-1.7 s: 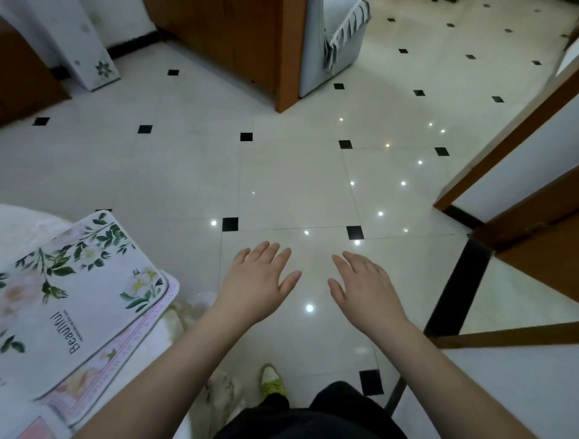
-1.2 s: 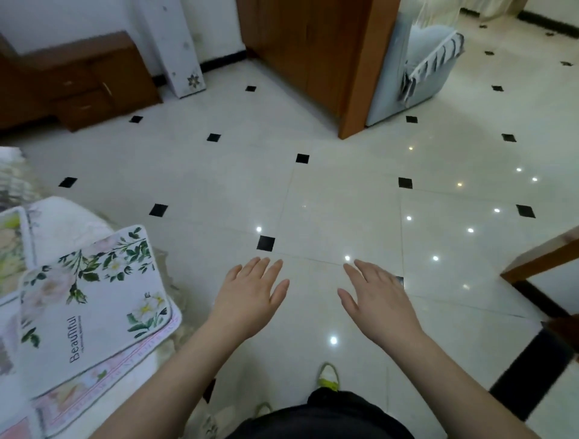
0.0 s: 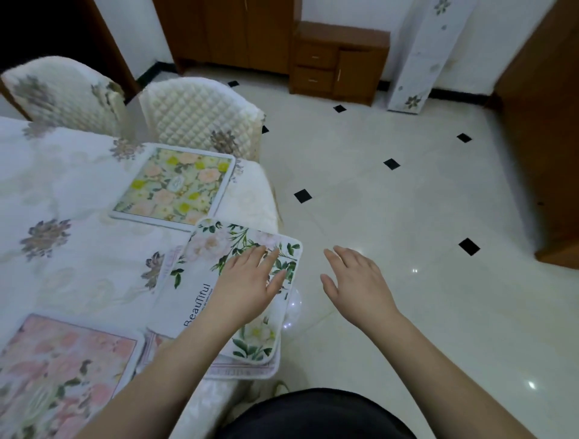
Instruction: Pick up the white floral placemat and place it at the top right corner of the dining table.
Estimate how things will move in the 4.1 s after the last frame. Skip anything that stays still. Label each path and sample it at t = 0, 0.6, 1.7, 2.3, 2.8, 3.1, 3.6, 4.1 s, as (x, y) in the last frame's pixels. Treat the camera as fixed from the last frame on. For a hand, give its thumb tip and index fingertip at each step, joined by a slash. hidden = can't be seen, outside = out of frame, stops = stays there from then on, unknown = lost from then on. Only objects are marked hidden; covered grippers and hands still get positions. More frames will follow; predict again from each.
white floral placemat printed 'Beautiful': (230, 288) (230, 288) (235, 281) (241, 279) (257, 260) (297, 216) (384, 127) (383, 87)
left hand: (282, 270)/(276, 245) (255, 234)/(237, 221) (242, 322)/(187, 337) (216, 330)/(180, 335) (220, 305)/(189, 298) (263, 248)/(229, 237) (334, 140)/(322, 123) (335, 99)/(330, 82)
right hand: (324, 275)/(329, 252) (275, 232)/(270, 215) (254, 251)/(241, 229) (268, 238)/(258, 235) (290, 219)/(278, 210) (328, 182)/(319, 172) (417, 109)/(410, 94) (415, 75)/(413, 57)

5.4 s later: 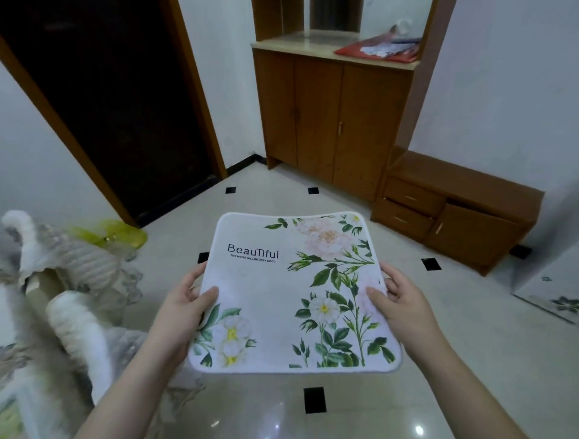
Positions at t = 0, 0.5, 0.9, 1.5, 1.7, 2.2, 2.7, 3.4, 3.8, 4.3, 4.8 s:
white floral placemat printed 'Beautiful': (295, 291) (220, 228) (188, 198) (210, 156) (206, 152) (159, 155) (111, 155) (94, 135) (58, 144) (4, 152) outside
left hand: (219, 290)/(218, 265) (161, 240)/(158, 222) (134, 208)/(130, 193) (167, 168)/(161, 155) (164, 163)/(159, 151) (118, 173)/(110, 163) (70, 173)/(60, 163) (59, 147)/(47, 139) (25, 155)/(10, 146) outside outside
right hand: (369, 290)/(371, 264) (274, 209)/(272, 193) (240, 183)/(237, 170) (246, 144)/(244, 133) (240, 140)/(237, 130) (191, 139)/(188, 131) (143, 138)/(141, 133) (120, 123)/(118, 121) (82, 130)/(80, 131) (34, 139)/(29, 138) outside

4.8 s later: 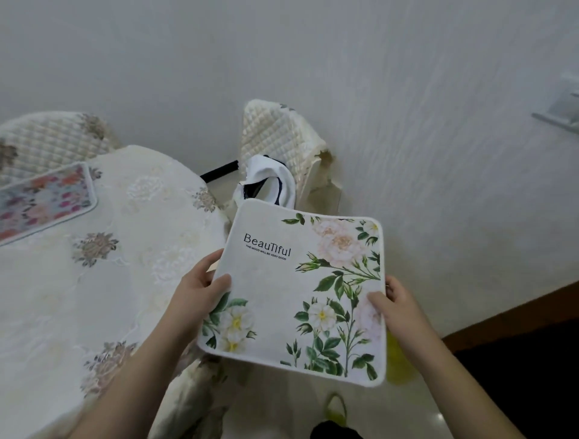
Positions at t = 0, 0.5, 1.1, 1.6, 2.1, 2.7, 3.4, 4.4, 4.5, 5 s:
white floral placemat printed 'Beautiful': (301, 289) (250, 258) (146, 280) (112, 294) (85, 309) (54, 341) (52, 348) stops
left hand: (233, 278)/(232, 252) (182, 271)/(169, 250) (67, 316)/(54, 294) (30, 341)/(23, 332) outside outside outside (17, 327)/(13, 319) (18, 327)/(13, 317) (10, 338)/outside
right hand: (367, 291)/(366, 281) (304, 241)/(301, 234) (207, 251)/(199, 242) (163, 258)/(154, 253) (144, 279)/(136, 276) (115, 306)/(116, 308) (111, 311)/(114, 307) (32, 324)/(32, 314) (28, 325)/(27, 314) (54, 314)/(51, 291)

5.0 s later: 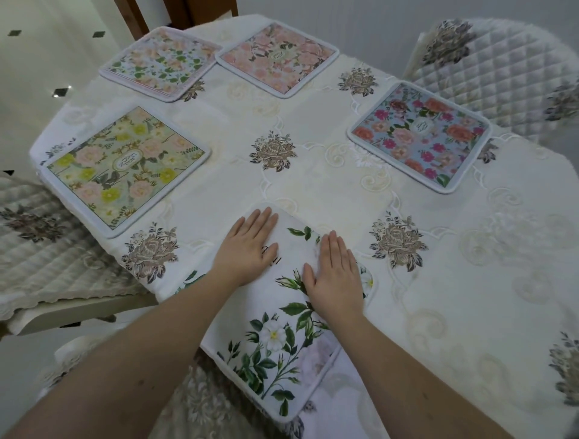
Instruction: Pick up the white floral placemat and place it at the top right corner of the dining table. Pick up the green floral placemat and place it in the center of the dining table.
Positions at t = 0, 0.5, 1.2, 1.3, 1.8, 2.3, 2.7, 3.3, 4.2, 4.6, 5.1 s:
left hand: (274, 242)/(273, 213) (231, 269)/(231, 237) (247, 297)/(243, 265) (244, 302)/(238, 267) (187, 292)/(172, 264) (236, 325)/(240, 287) (222, 346)/(206, 279) (168, 313)/(167, 311) outside/(259, 412) outside unknown
right hand: (309, 264)/(329, 237) (343, 282)/(360, 255) (252, 301)/(259, 267) (266, 298)/(276, 266) (336, 295)/(350, 268) (236, 335)/(247, 298) (262, 366)/(283, 325) outside/(331, 365) outside outside unknown

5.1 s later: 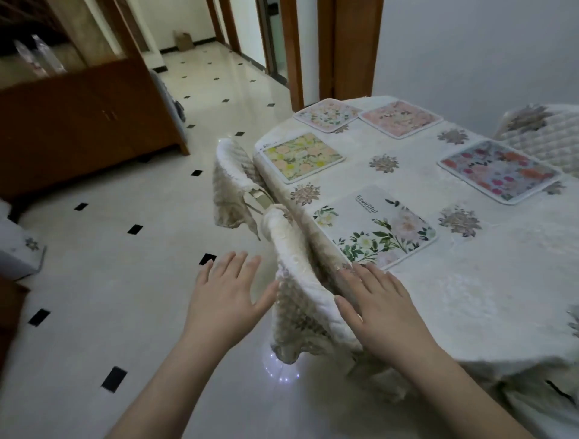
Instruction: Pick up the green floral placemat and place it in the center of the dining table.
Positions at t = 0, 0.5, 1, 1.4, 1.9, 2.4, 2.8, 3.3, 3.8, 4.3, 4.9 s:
left hand: (273, 282)/(257, 255) (63, 339)/(60, 320) (22, 338)/(4, 308) (74, 267)/(65, 246) (86, 238)/(80, 230) (34, 201)/(42, 197) (58, 152)/(67, 149) (107, 115)/(113, 113) (124, 108)/(129, 105) (150, 91)/(157, 87) (207, 72)/(216, 71)
right hand: (343, 295)/(340, 261) (115, 312)/(145, 287) (69, 299)/(98, 267) (126, 252)/(142, 232) (118, 212)/(132, 201) (91, 192)/(105, 188) (94, 142)/(111, 139) (142, 122)/(157, 127) (142, 106)/(157, 109) (167, 93)/(183, 98) (223, 82)/(232, 81)

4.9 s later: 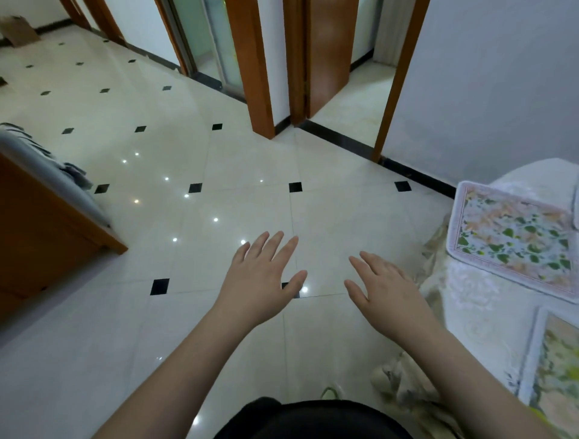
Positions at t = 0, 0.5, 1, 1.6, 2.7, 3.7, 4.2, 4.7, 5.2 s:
green-leaf floral placemat with pink border: (514, 238) (514, 238) (514, 238) (514, 238) (514, 238) (512, 230) (507, 218) (474, 207) (427, 215)
left hand: (301, 271)/(294, 233) (301, 186)/(302, 166) (337, 140)/(346, 130) (450, 137)/(461, 128) (505, 182)/(514, 193) (512, 206)/(526, 210) (523, 189)/(529, 192) (490, 181)/(513, 188) (471, 201)/(488, 214)
right hand: (347, 277)/(351, 251) (333, 197)/(342, 190) (364, 170)/(376, 175) (457, 166)/(464, 176) (521, 192)/(545, 208) (510, 250)/(534, 270) (517, 249)/(526, 270) (474, 234)/(476, 247) (388, 231)/(387, 247)

